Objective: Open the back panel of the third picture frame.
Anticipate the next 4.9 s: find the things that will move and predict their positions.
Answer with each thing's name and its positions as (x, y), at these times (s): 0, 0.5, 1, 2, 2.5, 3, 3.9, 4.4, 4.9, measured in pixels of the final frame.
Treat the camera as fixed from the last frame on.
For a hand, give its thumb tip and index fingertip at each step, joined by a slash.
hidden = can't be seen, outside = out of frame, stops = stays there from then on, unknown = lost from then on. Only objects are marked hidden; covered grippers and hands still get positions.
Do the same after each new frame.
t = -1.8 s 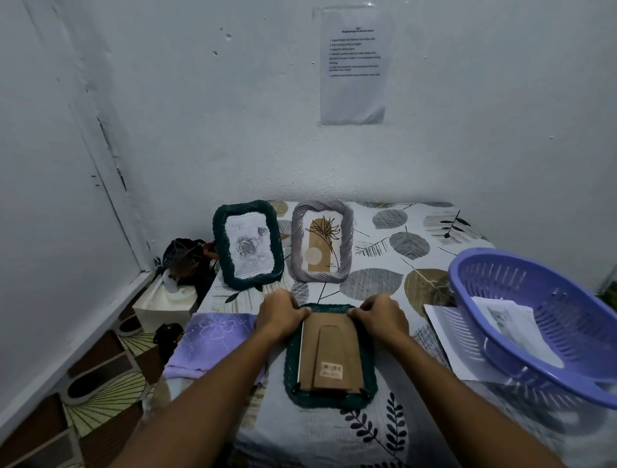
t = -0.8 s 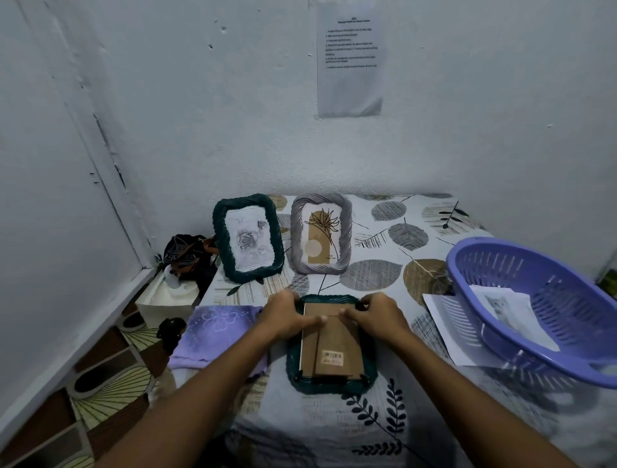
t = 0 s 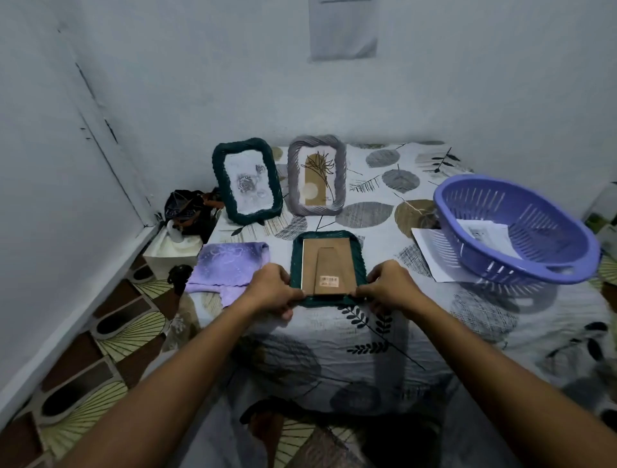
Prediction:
brown cardboard back panel: (328, 266) (328, 266) (328, 266) (312, 269) stops
dark green picture frame: (328, 269) (328, 270) (328, 271) (312, 272) stops
left hand: (304, 295)/(291, 285) (297, 294)/(290, 286) (292, 291)/(290, 288) (281, 224)/(285, 246) (280, 226)/(282, 243) (286, 227)/(290, 253) (291, 227)/(289, 266) (293, 228)/(294, 273) (292, 230)/(294, 271)
right hand: (351, 295)/(367, 296) (352, 297)/(365, 297) (360, 295)/(367, 296) (338, 252)/(345, 264) (341, 253)/(340, 261) (338, 253)/(338, 256) (347, 255)/(338, 259) (344, 258)/(335, 252) (329, 264)/(337, 256)

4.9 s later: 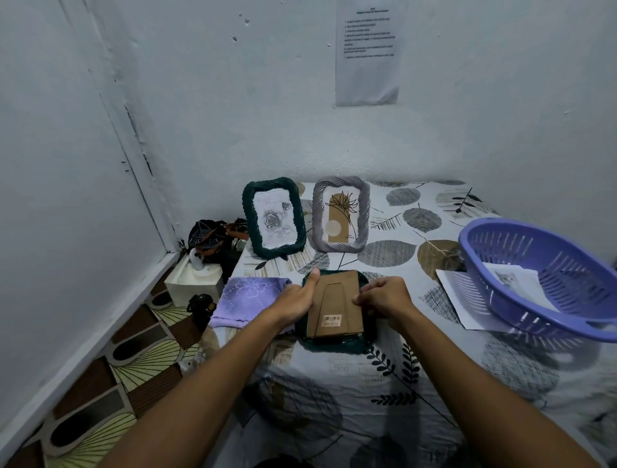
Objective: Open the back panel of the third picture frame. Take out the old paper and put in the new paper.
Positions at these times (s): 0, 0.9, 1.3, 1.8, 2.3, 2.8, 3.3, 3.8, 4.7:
brown cardboard back panel: (335, 304) (336, 307) (337, 305) (338, 305) (339, 299) (370, 294) (408, 307) (405, 311) (418, 316)
off-white paper card: hidden hidden hidden hidden (336, 331) (336, 331) (336, 331) (336, 331) (334, 305)
left hand: (317, 268)/(317, 309) (311, 263)/(314, 296) (308, 275)/(317, 284) (318, 296)/(319, 295) (314, 305)/(318, 294) (348, 295)/(343, 285) (381, 354)/(379, 290) (375, 348)/(373, 287) (321, 348)/(320, 294)
right hand: (353, 303)/(361, 296) (347, 300)/(343, 295) (355, 300)/(347, 290) (353, 298)/(346, 292) (354, 286)/(361, 287) (381, 300)/(386, 282) (419, 312)/(426, 294) (413, 304)/(425, 301) (347, 301)/(359, 292)

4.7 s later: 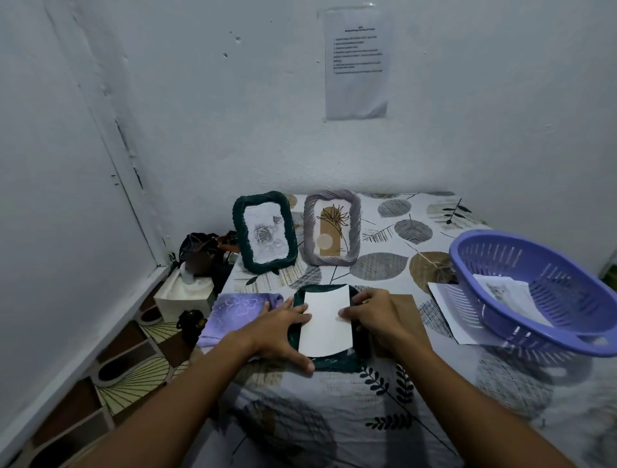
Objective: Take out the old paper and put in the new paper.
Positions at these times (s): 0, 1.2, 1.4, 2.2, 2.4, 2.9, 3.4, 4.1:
off-white paper card: (326, 321) (422, 283) (439, 299) (450, 250) (450, 251) (448, 250) hidden hidden
white paper with cat print: (509, 296) (509, 296) (509, 296) (509, 296) (528, 296) (527, 287) (521, 246) (364, 290)
left hand: (312, 367)/(311, 310) (394, 286)/(390, 275) (415, 297)/(410, 286) (454, 259)/(451, 274) (471, 266)/(455, 273) (472, 268)/(448, 264) (477, 235)/(486, 238) (342, 289)/(338, 273)
right hand: (339, 317)/(351, 307) (470, 290)/(476, 265) (486, 306)/(480, 286) (522, 272)/(524, 277) (523, 313)/(538, 296) (533, 288)/(543, 287) (503, 235)/(488, 255) (380, 297)/(374, 278)

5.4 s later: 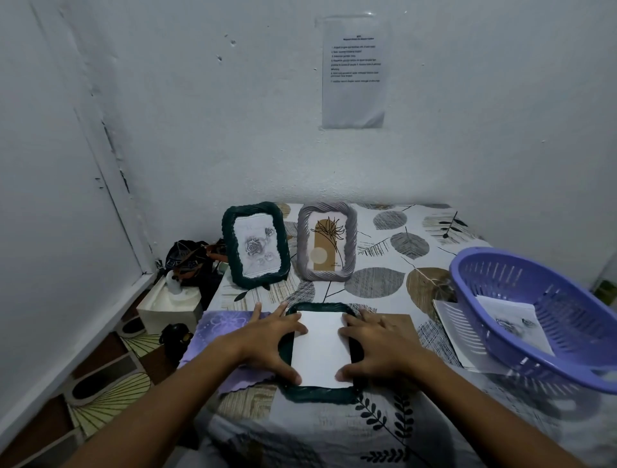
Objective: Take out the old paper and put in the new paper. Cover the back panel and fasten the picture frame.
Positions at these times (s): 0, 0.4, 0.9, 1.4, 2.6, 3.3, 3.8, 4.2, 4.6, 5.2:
brown cardboard back panel: (399, 330) (399, 330) (399, 330) (396, 354) (387, 329) (323, 336) stops
white paper with cat print: (321, 349) (321, 348) (322, 348) (324, 349) (328, 350) (321, 374) stops
left hand: (304, 382)/(308, 328) (304, 377)/(308, 323) (303, 380)/(309, 323) (342, 369)/(343, 312) (347, 374)/(341, 306) (289, 397)/(297, 330) (288, 396)/(296, 330) (290, 394)/(293, 324) (298, 359)/(300, 321) (299, 363)/(301, 324)
right hand: (335, 376)/(339, 332) (341, 379)/(338, 321) (341, 380)/(336, 323) (383, 314)/(385, 299) (390, 335)/(385, 320) (326, 342)/(321, 331) (324, 342)/(321, 330) (326, 342)/(321, 330) (324, 342)/(321, 330) (349, 318)/(351, 333)

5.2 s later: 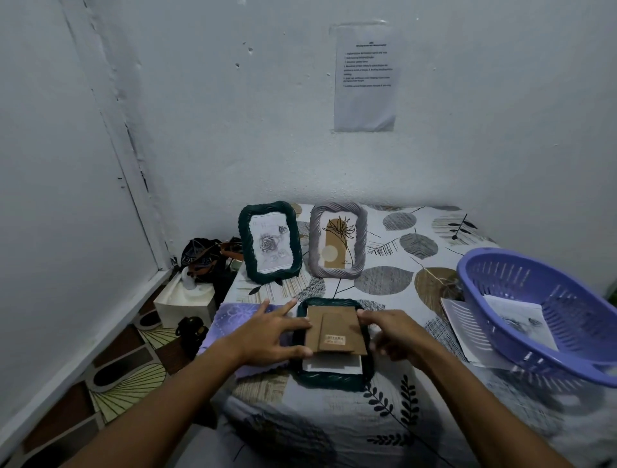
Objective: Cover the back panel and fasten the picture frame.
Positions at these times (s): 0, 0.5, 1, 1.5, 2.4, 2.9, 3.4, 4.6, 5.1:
brown cardboard back panel: (335, 329) (332, 335) (331, 340) (331, 339) (330, 337) (331, 340) (331, 344) stops
left hand: (312, 351)/(313, 317) (311, 362)/(312, 321) (309, 347)/(313, 324) (297, 321)/(304, 313) (308, 338)/(310, 337) (297, 325)/(300, 327) (303, 307)/(310, 300) stops
right hand: (359, 312)/(360, 327) (352, 352)/(346, 323) (351, 362)/(345, 326) (361, 354)/(356, 334) (358, 355)/(352, 335) (360, 332)/(355, 321) (365, 301)/(355, 295) (355, 306)/(353, 304) (358, 311)/(353, 304)

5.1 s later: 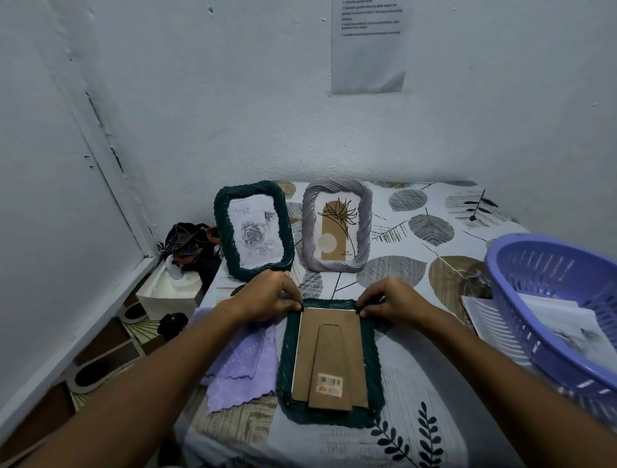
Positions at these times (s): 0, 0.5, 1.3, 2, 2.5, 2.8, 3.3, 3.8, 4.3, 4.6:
left hand: (301, 310)/(303, 305) (304, 304)/(304, 299) (286, 382)/(285, 368) (306, 413)/(286, 384) (308, 411)/(286, 381) (306, 410)/(289, 379) (308, 409)/(292, 378) (308, 410)/(295, 378) (308, 416)/(294, 385) (307, 413)/(294, 383)
right hand: (362, 315)/(356, 306) (360, 314)/(355, 305) (372, 383)/(369, 373) (356, 413)/(373, 386) (354, 411)/(370, 387) (353, 413)/(367, 391) (355, 414)/(365, 393) (359, 414)/(364, 387) (355, 416)/(368, 387) (357, 416)/(362, 390)

